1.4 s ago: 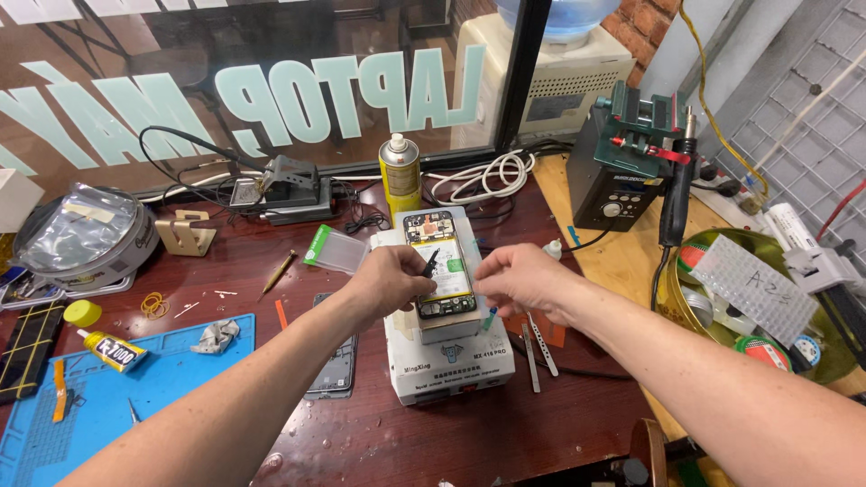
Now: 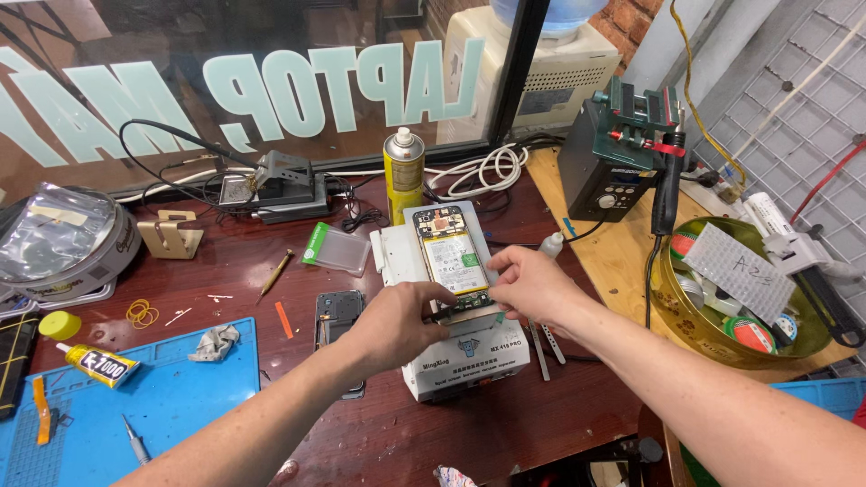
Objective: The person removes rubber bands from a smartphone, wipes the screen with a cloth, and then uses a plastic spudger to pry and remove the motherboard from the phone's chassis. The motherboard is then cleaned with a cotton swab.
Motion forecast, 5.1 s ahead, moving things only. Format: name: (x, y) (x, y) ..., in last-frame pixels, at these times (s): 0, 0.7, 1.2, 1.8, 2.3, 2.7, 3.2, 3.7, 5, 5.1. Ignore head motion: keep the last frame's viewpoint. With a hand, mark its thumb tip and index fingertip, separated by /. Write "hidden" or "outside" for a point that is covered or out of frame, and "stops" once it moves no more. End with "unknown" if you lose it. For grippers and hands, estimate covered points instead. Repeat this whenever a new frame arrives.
small black phone speaker module: hidden hidden (424, 277) (430, 257) (431, 260) (428, 261) (401, 275) (400, 275) (393, 269) (383, 269)
left hand: (443, 332)/(447, 301) (440, 324)/(431, 311) (431, 284)/(427, 272) (419, 267)/(429, 266) (423, 271)/(429, 270) (420, 267)/(427, 262) (396, 271)/(401, 275) (395, 267)/(398, 275) (387, 266)/(387, 270) (379, 265)/(379, 272)
right hand: (492, 296)/(486, 270) (492, 293)/(472, 265) (444, 261)/(443, 270) (460, 262)/(453, 253) (458, 263)/(452, 256) (456, 266)/(451, 261) (421, 288)/(422, 283) (418, 290)/(419, 288) (414, 281)/(413, 284) (405, 282)/(404, 285)

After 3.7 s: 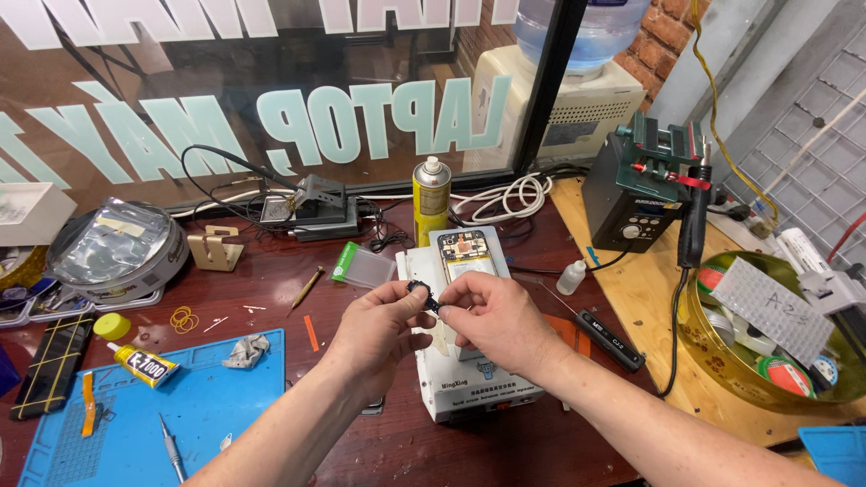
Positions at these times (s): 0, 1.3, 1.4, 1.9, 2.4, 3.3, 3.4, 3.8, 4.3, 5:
small black phone speaker module: (425, 296) (419, 290) (410, 290) (359, 311) (387, 257) (296, 270) (280, 270) (129, 259) outside outside
left hand: (421, 289)/(423, 296) (413, 288)/(413, 292) (406, 286)/(405, 293) (358, 297)/(362, 304) (307, 269)/(315, 268) (298, 272)/(302, 281) (276, 270)/(280, 280) (114, 248)/(129, 261) outside outside
right hand: (442, 312)/(442, 310) (438, 303)/(437, 305) (429, 304)/(428, 307) (374, 330)/(375, 327) (407, 276)/(405, 274) (322, 289)/(324, 292) (295, 286)/(298, 289) (132, 266)/(143, 275) outside outside

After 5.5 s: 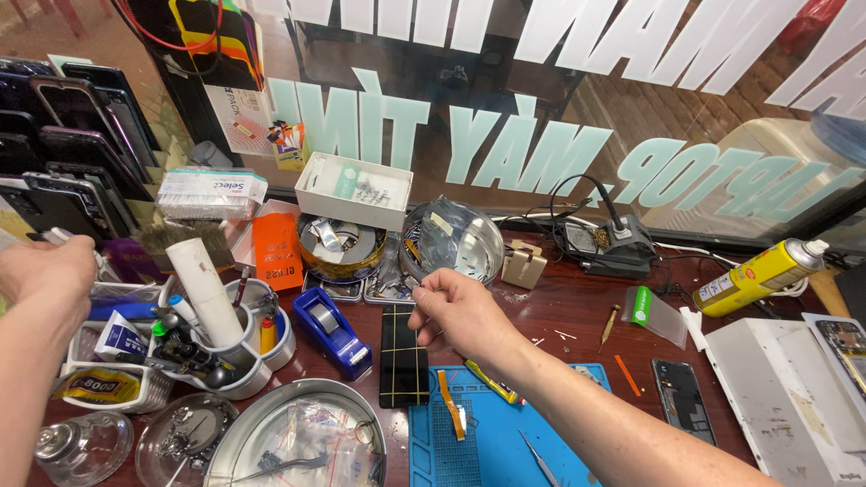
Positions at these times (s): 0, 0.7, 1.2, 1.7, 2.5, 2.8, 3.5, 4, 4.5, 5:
small black phone speaker module: (411, 283) (483, 302) (704, 326) (815, 348) (775, 335) (807, 332) (859, 323) (829, 327) (813, 335) (814, 334)
white and pink toothbrush: (65, 239) (502, 277) (827, 333) outside outside outside outside outside outside outside
left hand: (96, 221)/(75, 224) (476, 265)/(471, 273) (720, 331)/(709, 334) (815, 333)/(806, 340) (776, 326)/(772, 329) (807, 322)/(802, 323) (865, 316)/(851, 305) (830, 319)/(830, 322) (811, 327)/(807, 330) (816, 325)/(812, 326)
right hand: (417, 292)/(418, 303) (491, 314)/(487, 320) (717, 339)/(705, 345) outside outside outside/(857, 246) (862, 270)/(841, 253) outside outside/(844, 295) outside/(844, 291)

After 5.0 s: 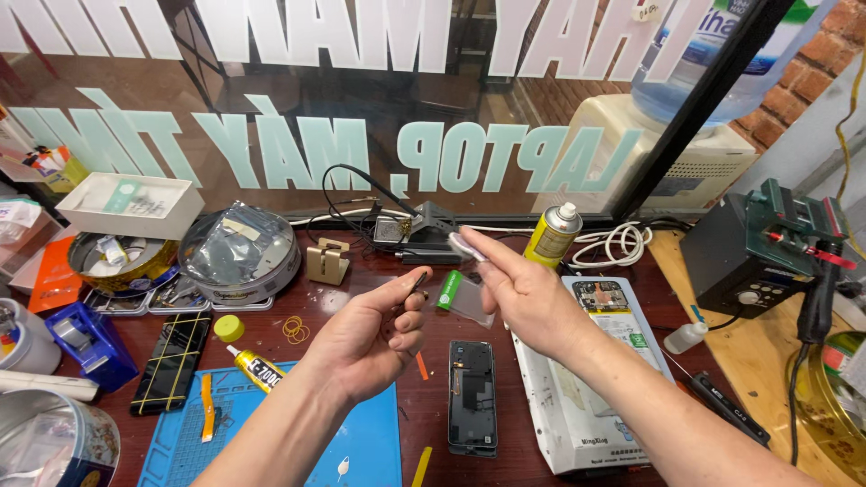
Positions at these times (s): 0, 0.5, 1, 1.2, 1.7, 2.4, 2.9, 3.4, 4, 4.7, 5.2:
small black phone speaker module: (418, 284) (428, 279) (422, 282) (423, 280) (431, 245) (430, 256) (433, 255) (436, 252) (432, 251) (428, 249) (426, 245)
white and pink toothbrush: (471, 250) (488, 247) (570, 209) (569, 213) (568, 210) (456, 231) (475, 216) (467, 218) (447, 243) (472, 211) (494, 213)
left hand: (413, 274)/(424, 276) (420, 271)/(433, 271) (418, 284)/(422, 275) (419, 282)/(425, 277) (422, 255)/(428, 252) (419, 271)/(423, 271) (423, 268)/(430, 267) (426, 266)/(432, 266) (427, 258)/(432, 261) (409, 263)/(419, 253) (415, 260)/(428, 251)
right hand: (473, 281)/(452, 238) (496, 261)/(480, 229) (575, 217)/(575, 201) (578, 224)/(570, 208) (577, 227)/(571, 211) (481, 254)/(459, 214) (486, 241)/(468, 201) (482, 243)/(466, 206) (473, 257)/(448, 220) (482, 239)/(468, 198) (501, 229)/(486, 218)

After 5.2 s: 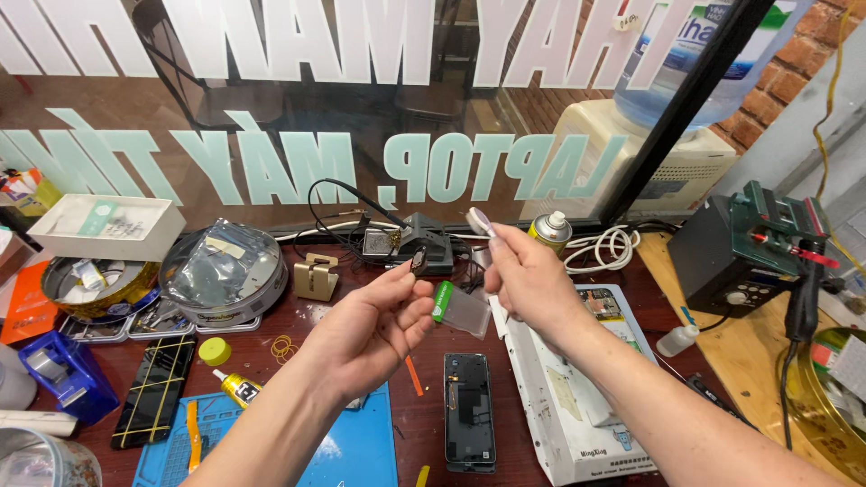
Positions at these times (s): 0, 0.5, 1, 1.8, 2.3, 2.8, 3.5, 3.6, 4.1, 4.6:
small black phone speaker module: (418, 262) (463, 310) (445, 346) (540, 311) stops
white and pink toothbrush: (486, 227) (510, 315) (575, 360) (706, 346) (658, 314) (631, 308) (624, 290) (626, 281) (634, 298) (670, 331)
left hand: (407, 279)/(421, 268) (425, 284)/(461, 315) (446, 363)/(442, 358) (537, 321)/(533, 317) (587, 329)/(538, 305) (608, 348)/(545, 304) (610, 346)/(554, 310) (611, 345)/(555, 309) (607, 346)/(554, 313) (585, 324)/(558, 322)
right hand: (493, 243)/(478, 231) (473, 286)/(472, 290) (557, 314)/(544, 312) (691, 319)/(665, 313) (671, 330)/(650, 303) (653, 314)/(634, 288) (643, 305)/(624, 283) (639, 302)/(618, 279) (652, 314)/(632, 288) (651, 340)/(644, 339)

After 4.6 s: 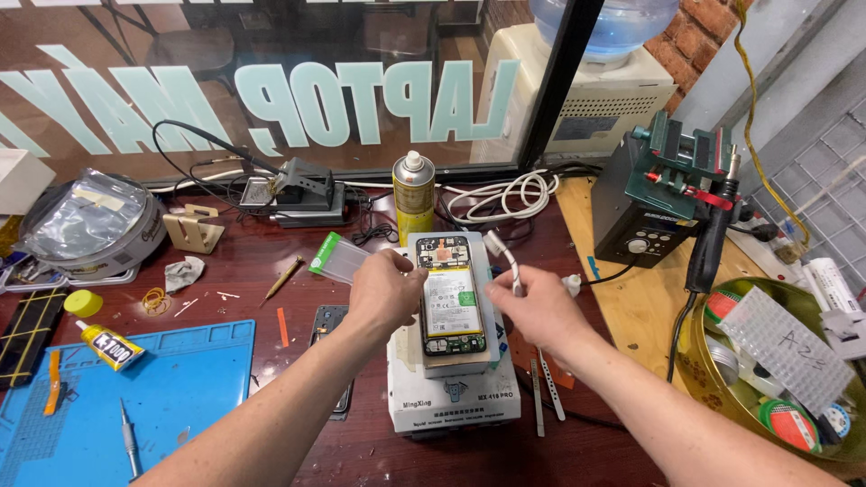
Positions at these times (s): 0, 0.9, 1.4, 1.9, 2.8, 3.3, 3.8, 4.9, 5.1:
white and pink toothbrush: (517, 281) (504, 297) (513, 304) (509, 286) (513, 249) (510, 226) (409, 158) (481, 195) (511, 268)
opened smartphone with exposed battery: (449, 295) (449, 295) (455, 292) (412, 247) (435, 303) (446, 294) stops
left hand: (426, 274)/(409, 273) (418, 276)/(418, 281) (444, 286)/(437, 287) (404, 257)/(407, 258) (414, 317)/(404, 313) (456, 325)/(441, 279) (451, 324)/(436, 285) (450, 326)/(436, 292) (449, 325)/(438, 292)
right hand: (491, 291)/(493, 290) (477, 305)/(482, 305) (486, 304)/(483, 303) (476, 273)/(474, 271) (500, 247)/(497, 246) (508, 230)/(502, 212) (422, 173)/(413, 148) (488, 213)/(475, 175) (517, 289)/(501, 248)

